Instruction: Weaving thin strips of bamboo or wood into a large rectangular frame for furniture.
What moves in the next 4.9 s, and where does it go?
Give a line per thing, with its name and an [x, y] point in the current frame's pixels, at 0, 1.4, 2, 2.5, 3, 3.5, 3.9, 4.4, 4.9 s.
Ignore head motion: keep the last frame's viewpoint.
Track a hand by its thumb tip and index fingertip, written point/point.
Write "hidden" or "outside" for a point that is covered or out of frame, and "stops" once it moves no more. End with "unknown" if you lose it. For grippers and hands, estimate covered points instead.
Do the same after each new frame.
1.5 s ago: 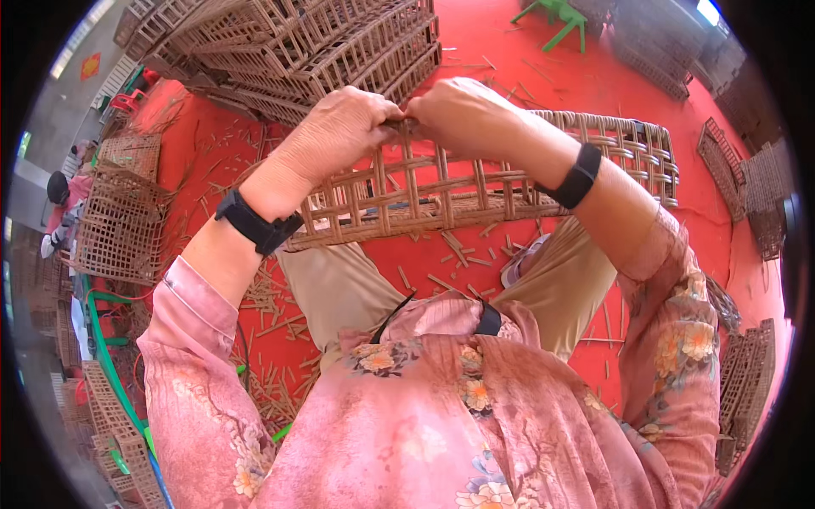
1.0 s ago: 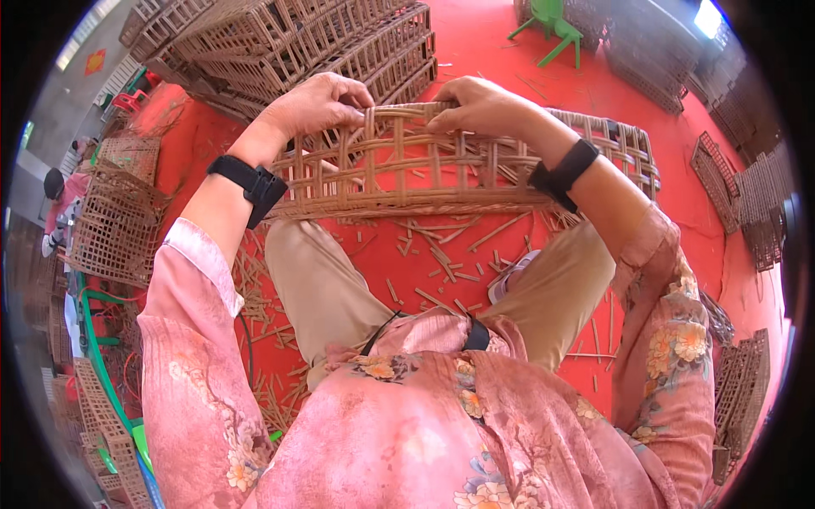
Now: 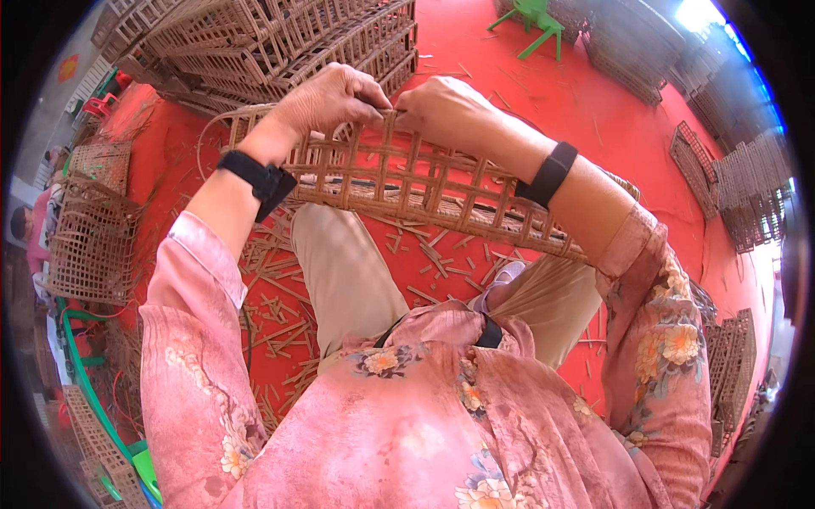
rectangular woven frame: [407, 181] [447, 177] [458, 181] [469, 190] [479, 193] [483, 199] [489, 197] [493, 205] [494, 203]
left hand: [379, 123]/[386, 112] [481, 148]/[495, 124] [492, 141]/[504, 129] [537, 161]/[550, 144] [543, 154]/[549, 145] [575, 181]/[577, 160] [583, 179]/[581, 165] [598, 196]/[605, 175] [607, 203]/[610, 184]
right hand: [402, 129]/[415, 120] [520, 161]/[520, 132] [525, 147]/[527, 144] [564, 180]/[571, 149] [565, 167]/[563, 150] [597, 199]/[598, 171] [602, 190]/[601, 176] [616, 211]/[615, 183] [619, 228]/[615, 206]

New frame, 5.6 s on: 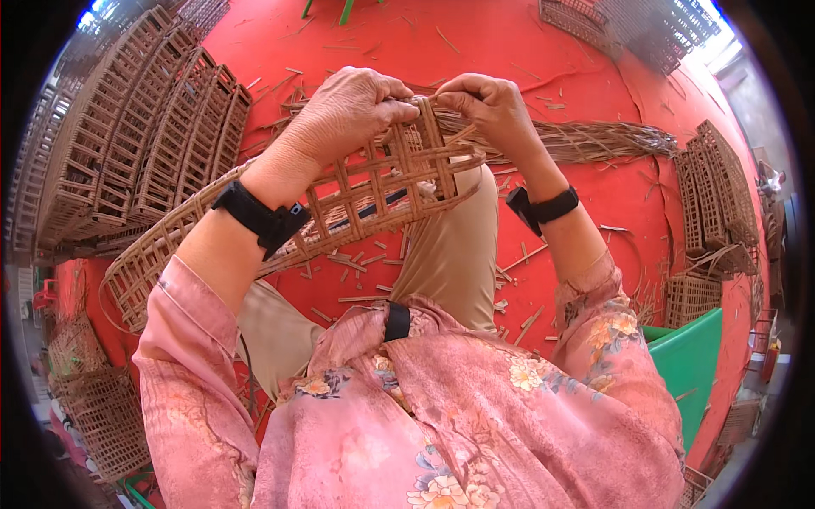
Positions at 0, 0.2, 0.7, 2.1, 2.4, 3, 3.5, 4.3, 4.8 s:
rectangular woven frame: [306, 214] [305, 212] [305, 208] [310, 107] [380, 114] [401, 116] stops
bunch of long thin weaving strips: hidden hidden hidden [339, 126] [388, 133] [396, 141] [408, 148] [293, 248] [293, 208]
left hand: [409, 112]/[404, 100] [410, 114]/[407, 105] [416, 108]/[413, 99] [33, 215]/[74, 170] [210, 154]/[229, 153] [189, 174]/[213, 176] [204, 243]/[204, 224] [201, 346]/[215, 341] [200, 196]/[199, 175]
right hand: [443, 95]/[440, 94] [436, 102]/[430, 106] [442, 102]/[437, 100] [489, 63]/[445, 72] [499, 88]/[466, 98] [529, 96]/[506, 97] [525, 112]/[508, 111] [319, 210]/[292, 110] [381, 172]/[375, 163]

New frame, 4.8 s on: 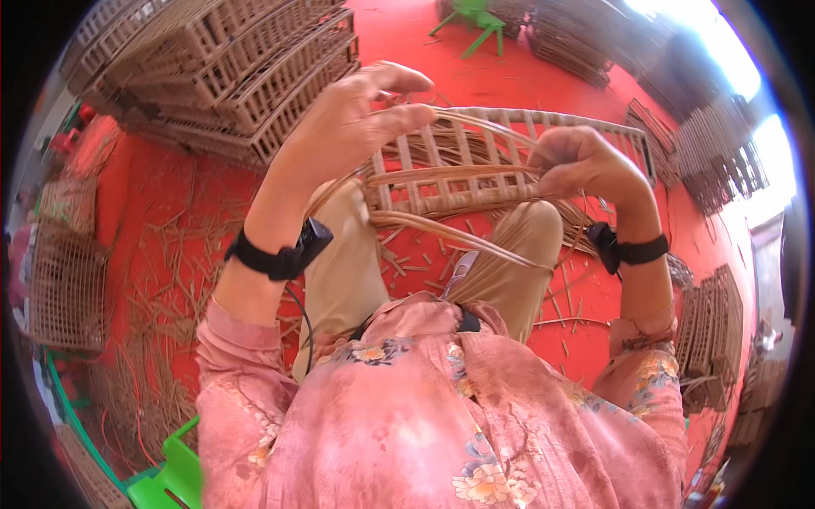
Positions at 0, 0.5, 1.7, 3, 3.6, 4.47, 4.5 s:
bunch of long thin weaving strips: [471, 169] [544, 150] [547, 164] [553, 189] [548, 204] [587, 229] [592, 231]
left hand: [427, 110]/[418, 96] [514, 148]/[509, 157] [521, 158]/[518, 157] [524, 168]/[526, 155] [514, 174]/[516, 163] [531, 184]/[531, 183] [535, 187]/[534, 187]
right hand: [543, 181]/[539, 174] [598, 154]/[589, 155] [579, 170]/[567, 156] [581, 214]/[576, 201] [592, 233]/[586, 226] [677, 282]/[676, 275] [683, 284]/[682, 276]

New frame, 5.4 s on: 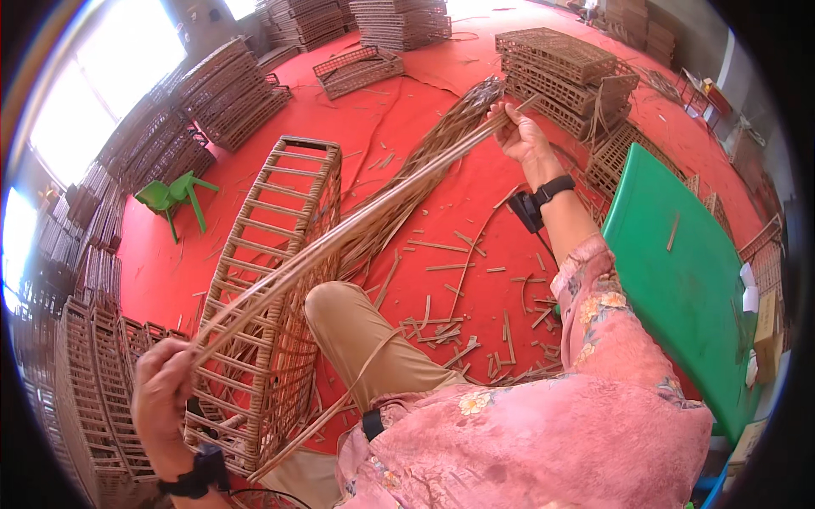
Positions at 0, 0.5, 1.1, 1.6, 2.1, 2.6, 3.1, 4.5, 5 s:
bunch of long thin weaving strips: [350, 227] [203, 382] [219, 502] [210, 480] [215, 491] [226, 487] [228, 490] [221, 495] [228, 441]
left hand: [187, 356]/[195, 355] outside outside [215, 496]/[211, 489] outside/[216, 505] [230, 500]/[228, 501] [235, 503]/[228, 498] [225, 506]/[218, 501] [222, 455]/[216, 454]
right hand: [505, 105]/[500, 105] [236, 220]/[224, 232] [186, 459]/[185, 461] [194, 471]/[193, 472] [236, 505]/[220, 497] [237, 500]/[218, 494] outside/[213, 487] [218, 456]/[211, 454] [238, 427]/[240, 418]

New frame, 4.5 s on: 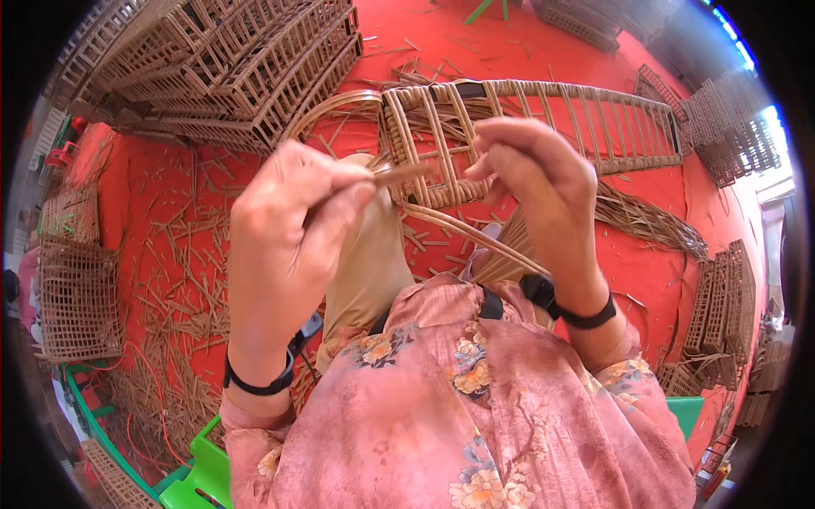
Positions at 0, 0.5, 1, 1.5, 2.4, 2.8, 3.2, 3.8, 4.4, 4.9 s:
bunch of long thin weaving strips: [382, 178] [420, 150] [445, 141] [493, 123] [481, 113] [471, 126] [474, 136] [480, 140] [483, 137] [466, 140]
left hand: [358, 191]/[362, 177] [403, 150]/[397, 141] [421, 145]/[420, 137] [482, 125]/[481, 122] [468, 111]/[470, 108] [463, 129]/[458, 125] [464, 135]/[462, 125] [465, 140]/[468, 134] [472, 130]/[473, 119] [441, 139]/[431, 134]
right hand: [488, 159]/[479, 145] [450, 158]/[446, 153] [472, 137]/[475, 144] [519, 116]/[512, 128] [540, 412]/[528, 417] [589, 137]/[572, 107] [514, 128]/[491, 120] [507, 140]/[496, 143] [504, 128]/[507, 142] [505, 128]/[506, 142]

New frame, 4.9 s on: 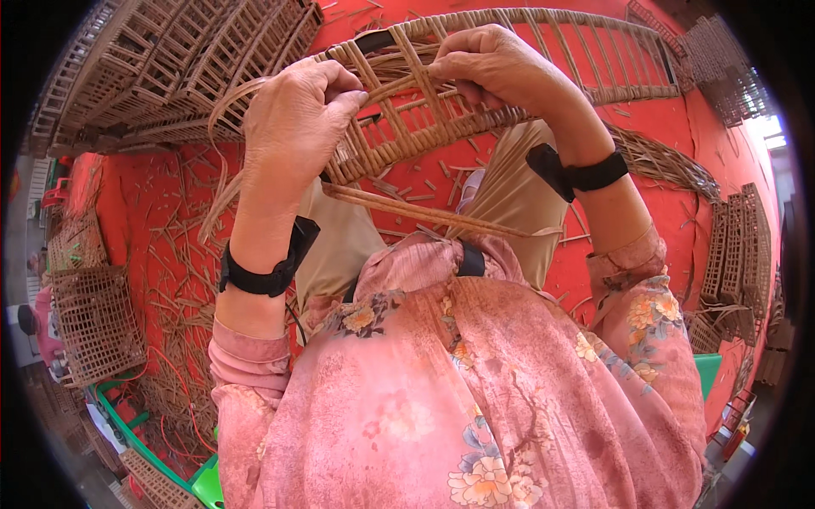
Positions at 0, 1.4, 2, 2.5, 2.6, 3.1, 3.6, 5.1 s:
rectangular woven frame: [484, 79] [468, 65] [451, 61] [473, 81] stops
bunch of long thin weaving strips: [388, 89] [328, 96] [294, 49] outside outside [400, 47] [493, 29] [533, 56]
left hand: [357, 96]/[349, 92] [364, 155]/[360, 124] [303, 110]/[298, 75] outside outside/[397, 3] [385, 49]/[374, 50] [478, 22]/[474, 12] [532, 46]/[521, 42]
right hand: [431, 66]/[440, 81] [417, 51]/[425, 68] [380, 16]/[385, 30] outside outside/[455, 1] [439, 54]/[447, 67] [511, 31]/[512, 43] [566, 56]/[560, 69]

